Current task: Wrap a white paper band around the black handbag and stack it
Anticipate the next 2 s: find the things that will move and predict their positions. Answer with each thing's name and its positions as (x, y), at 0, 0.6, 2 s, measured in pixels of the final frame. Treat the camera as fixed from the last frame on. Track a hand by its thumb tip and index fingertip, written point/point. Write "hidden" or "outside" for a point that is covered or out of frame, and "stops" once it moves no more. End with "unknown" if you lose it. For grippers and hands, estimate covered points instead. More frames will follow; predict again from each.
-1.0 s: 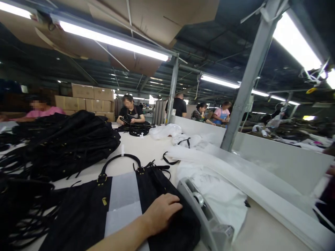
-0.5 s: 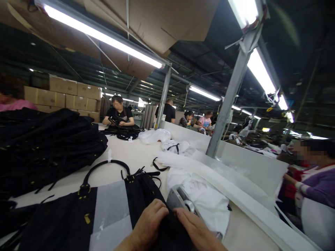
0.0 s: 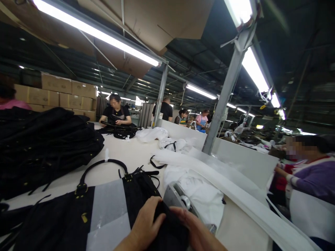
left hand: (162, 215)/(164, 203) (164, 217)/(169, 202) (175, 239)/(179, 221)

